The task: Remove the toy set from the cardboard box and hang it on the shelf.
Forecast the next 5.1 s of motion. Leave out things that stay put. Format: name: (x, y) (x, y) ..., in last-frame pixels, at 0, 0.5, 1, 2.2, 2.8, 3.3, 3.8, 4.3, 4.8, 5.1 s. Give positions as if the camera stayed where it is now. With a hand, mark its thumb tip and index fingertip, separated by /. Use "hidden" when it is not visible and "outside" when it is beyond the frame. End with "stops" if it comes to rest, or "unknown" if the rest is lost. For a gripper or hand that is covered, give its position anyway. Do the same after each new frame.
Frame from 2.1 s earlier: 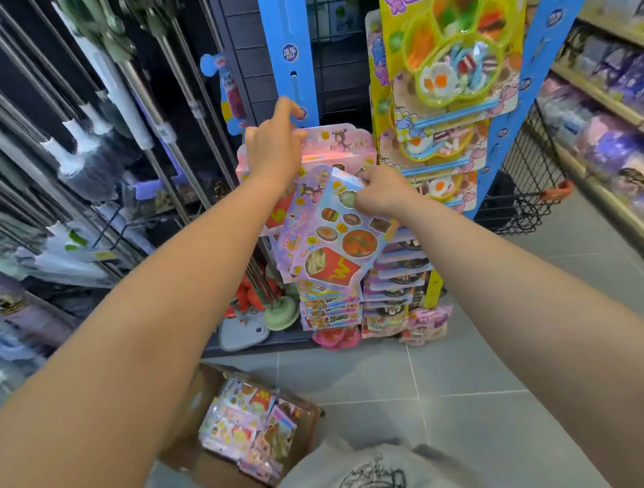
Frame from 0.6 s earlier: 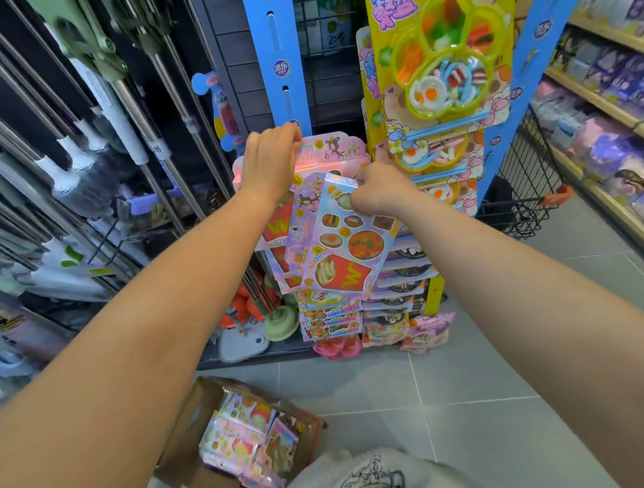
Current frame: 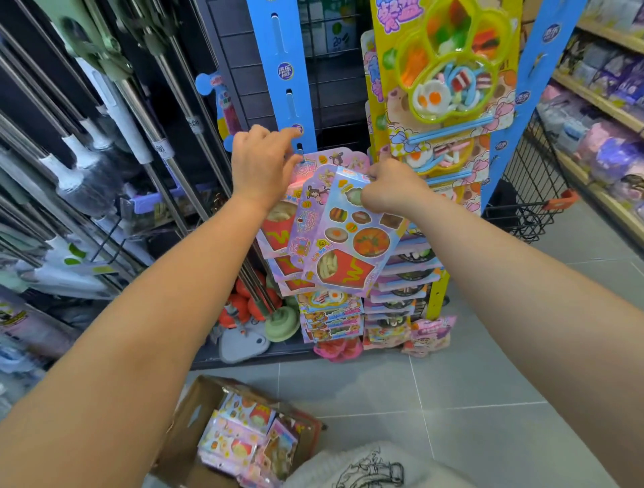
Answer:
purple fast-food toy box: (347, 231) (300, 169) (304, 160) (280, 197) stops
purple fast-food toy box: (230, 444) (230, 444) (230, 444) (230, 444) (230, 444) (240, 442) (246, 440) (228, 454) (177, 362) (236, 269)
purple fast-food toy box: (248, 412) (248, 412) (248, 412) (248, 412) (248, 412) (248, 412) (248, 412) (232, 428) (199, 385) (261, 348)
left hand: (297, 152)/(292, 129) (258, 95)/(278, 84) (264, 99)/(288, 78) (195, 249)/(196, 226) (157, 484)/(162, 482) unknown
right hand: (363, 198)/(377, 192) (363, 164)/(365, 167) (367, 162)/(341, 162) (251, 258)/(270, 232) (199, 429)/(210, 426) (232, 427)/(228, 428) (232, 424)/(229, 429) (217, 406)/(218, 413) (187, 360)/(186, 360) (249, 314)/(257, 310)

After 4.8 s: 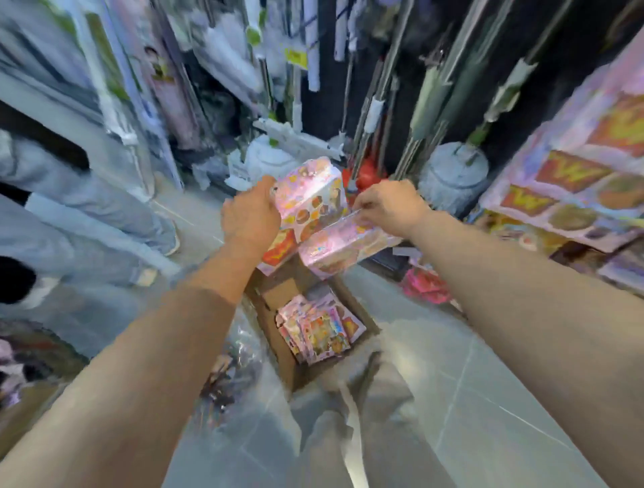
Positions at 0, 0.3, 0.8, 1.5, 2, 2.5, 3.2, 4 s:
purple fast-food toy box: (302, 209) (458, 143) outside outside outside outside stops
purple fast-food toy box: (344, 244) (487, 253) outside outside outside outside outside outside
left hand: (264, 201)/(269, 183) (464, 121)/(458, 114) outside unknown
right hand: (357, 214)/(352, 213) (553, 204)/(551, 205) outside unknown

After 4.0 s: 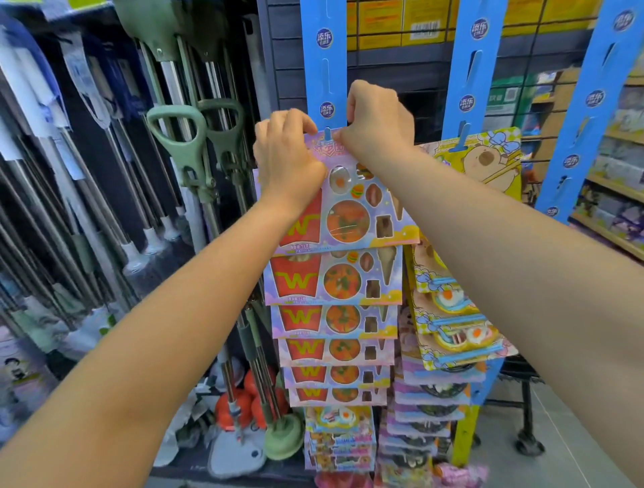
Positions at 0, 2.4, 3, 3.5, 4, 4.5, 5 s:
purple fast-food toy box: (340, 199) hidden hidden hidden (333, 233) stops
pink capybara dim-sum toy box: hidden outside outside outside outside (295, 409) (438, 261)
pink fast-food toy box: outside outside outside outside outside (192, 377) (320, 194)
left hand: (297, 159)/(306, 133) outside outside outside outside (159, 336)/(170, 332) (303, 134)/(308, 132)
right hand: (337, 126)/(352, 109) outside outside outside (192, 448)/(202, 439) (327, 346)/(330, 355) (445, 228)/(465, 231)

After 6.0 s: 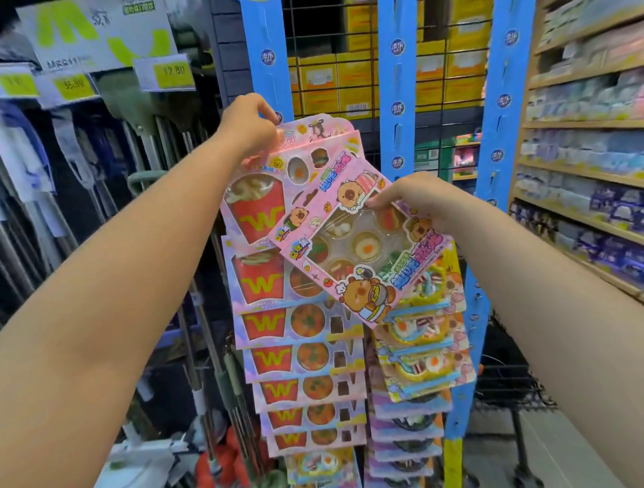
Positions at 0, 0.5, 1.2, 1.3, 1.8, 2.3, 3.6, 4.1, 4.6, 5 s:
pink capybara dim-sum toy box: (360, 239) (353, 228) (440, 234) (450, 234) (445, 210) (432, 188) hidden hidden hidden hidden
pink fast-food toy box: (285, 183) (273, 196) (300, 217) stops
left hand: (274, 132)/(277, 124) (282, 144)/(278, 140) (369, 170)/(380, 149) (375, 174)/(383, 151) (401, 150)/(391, 121) (381, 145)/(396, 119) (148, 462)/(173, 436) outside outside outside
right hand: (364, 202)/(376, 201) (352, 185)/(374, 181) (452, 200)/(452, 204) (468, 199)/(471, 204) (455, 179)/(460, 186) (444, 160)/(448, 168) (212, 453)/(213, 459) outside outside outside

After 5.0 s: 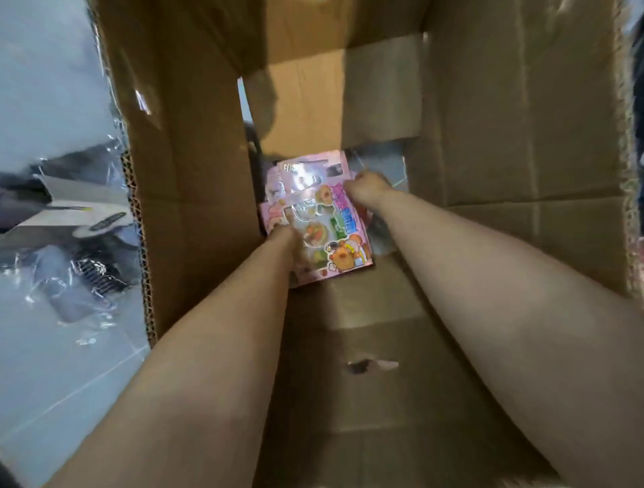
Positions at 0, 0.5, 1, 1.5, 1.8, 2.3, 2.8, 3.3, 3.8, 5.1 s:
pink capybara dim-sum toy box: (320, 231) (339, 231) (325, 297) (304, 309) (260, 263) hidden hidden hidden hidden hidden
pink fast-food toy box: (307, 173) (307, 173) (322, 203) (353, 219) (328, 201) hidden hidden hidden hidden hidden
left hand: (295, 238)/(299, 239) (329, 238)/(308, 245) (296, 241)/(284, 226) (271, 230)/(254, 208) (242, 226)/(192, 183) unknown
right hand: (346, 186)/(350, 192) (349, 158)/(365, 188) (294, 211)/(277, 199) (317, 194)/(314, 191) (371, 159)/(352, 156) unknown

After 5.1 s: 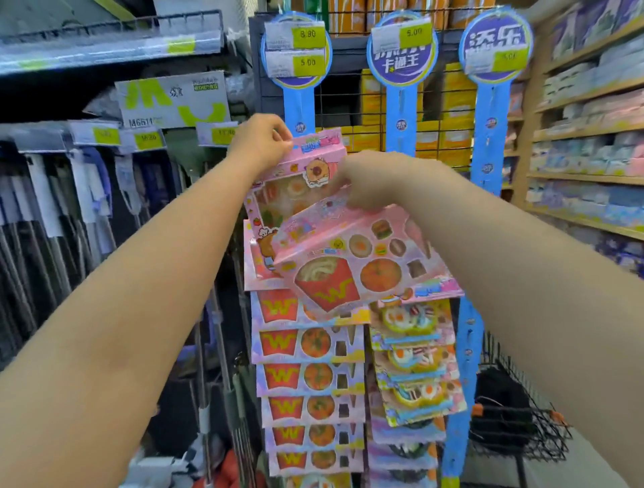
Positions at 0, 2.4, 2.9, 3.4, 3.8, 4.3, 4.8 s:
pink capybara dim-sum toy box: (294, 193) (306, 229) stops
pink fast-food toy box: (357, 257) (313, 153) (309, 151) (312, 148) (317, 144) (309, 155) (302, 166)
right hand: (354, 193)/(320, 191) (311, 107)/(316, 92) (310, 95)/(307, 88) (310, 91)/(312, 83) (322, 74)/(316, 78) (318, 94)/(319, 94) (228, 186)/(224, 175)

